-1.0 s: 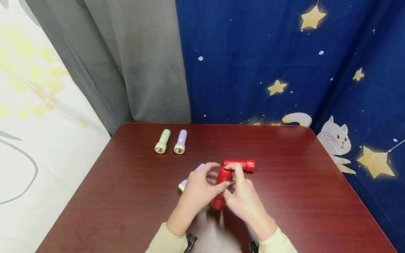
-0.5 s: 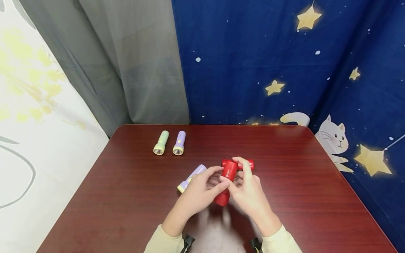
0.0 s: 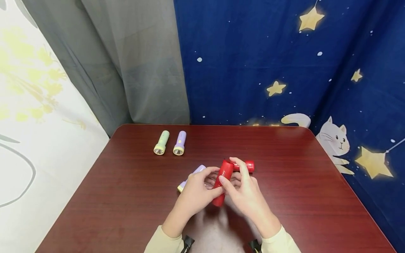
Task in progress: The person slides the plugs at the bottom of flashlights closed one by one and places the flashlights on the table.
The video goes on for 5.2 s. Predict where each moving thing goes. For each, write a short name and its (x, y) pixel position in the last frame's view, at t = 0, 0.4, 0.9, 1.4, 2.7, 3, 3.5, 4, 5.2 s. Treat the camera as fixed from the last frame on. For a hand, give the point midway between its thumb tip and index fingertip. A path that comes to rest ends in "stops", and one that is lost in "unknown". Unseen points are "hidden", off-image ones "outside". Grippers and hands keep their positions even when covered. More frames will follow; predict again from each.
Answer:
red flashlight: (223, 183) (207, 159) (197, 141) stops
purple flashlight with yellow rim: hidden (195, 202) (195, 202) (195, 202) (196, 210) (200, 218) (211, 198) (217, 179) (216, 178)
left hand: (220, 179) (205, 155) (193, 139) (194, 141) (214, 158) (205, 204) (209, 196) (214, 180) (213, 173)
right hand: (221, 170) (219, 171) (204, 193) (196, 205) (201, 211) (204, 216) (207, 195) (214, 170) (211, 172)

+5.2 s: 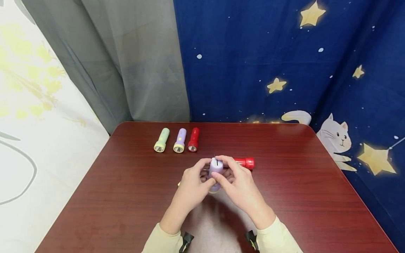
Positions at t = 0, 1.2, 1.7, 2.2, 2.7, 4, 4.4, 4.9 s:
purple flashlight with yellow rim: (215, 174) (216, 177) (215, 177) (215, 177) (211, 176) (210, 173) (210, 172) (213, 163)
left hand: (212, 170) (212, 175) (212, 176) (211, 175) (207, 166) (205, 166) (205, 167) (201, 165)
right hand: (210, 168) (212, 178) (214, 181) (212, 178) (210, 171) (207, 182) (207, 181) (209, 172)

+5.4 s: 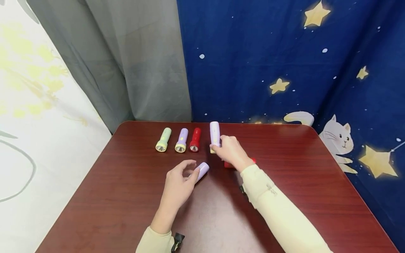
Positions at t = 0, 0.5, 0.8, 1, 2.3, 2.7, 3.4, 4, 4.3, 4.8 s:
purple flashlight with yellow rim: (198, 175) (198, 175) (198, 175) (198, 175) (198, 175) (195, 177) (198, 170) (212, 166) (216, 162) (215, 165)
left hand: (195, 167) (193, 167) (193, 168) (193, 168) (190, 164) (193, 173) (193, 169) (209, 164) (212, 163) (213, 164)
right hand: (211, 146) (209, 142) (207, 143) (207, 143) (218, 143) (224, 158) (215, 165) (211, 160) (211, 156) (210, 160)

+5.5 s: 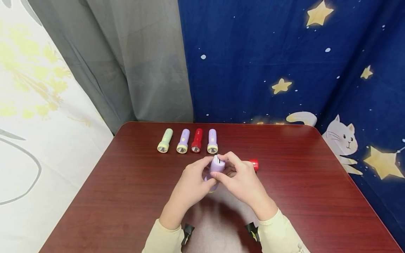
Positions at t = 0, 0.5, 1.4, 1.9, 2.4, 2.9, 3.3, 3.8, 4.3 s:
purple flashlight with yellow rim: (216, 171) (216, 172) (216, 173) (216, 172) (216, 170) (214, 164) (213, 162) (217, 158) (228, 139)
left hand: (215, 169) (215, 170) (215, 172) (214, 171) (213, 167) (211, 156) (210, 152) (211, 154) (212, 160)
right hand: (212, 169) (211, 171) (213, 176) (213, 176) (212, 167) (215, 157) (206, 169) (212, 163) (224, 145)

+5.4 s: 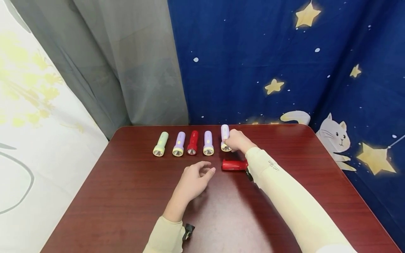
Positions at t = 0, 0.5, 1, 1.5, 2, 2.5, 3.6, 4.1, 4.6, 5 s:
red flashlight: (237, 165) (237, 165) (237, 165) (237, 165) (237, 165) (238, 165) (232, 165) (222, 162) (215, 162) (214, 163)
left hand: (210, 167) (210, 168) (210, 168) (208, 166) (202, 162) (199, 159) (200, 160) (202, 155) (209, 154) (210, 154)
right hand: (223, 142) (222, 144) (222, 144) (221, 145) (224, 145) (234, 163) (224, 166) (216, 161) (211, 159) (210, 159)

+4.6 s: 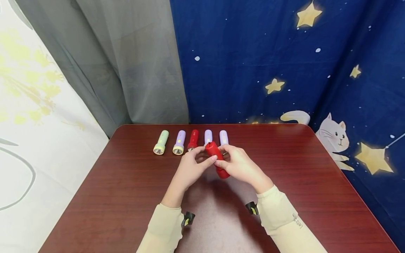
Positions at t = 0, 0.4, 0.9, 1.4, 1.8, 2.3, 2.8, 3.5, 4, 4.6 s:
left hand: (210, 153) (210, 152) (212, 153) (213, 155) (213, 155) (214, 155) (214, 155) (216, 155) (217, 155) (219, 156)

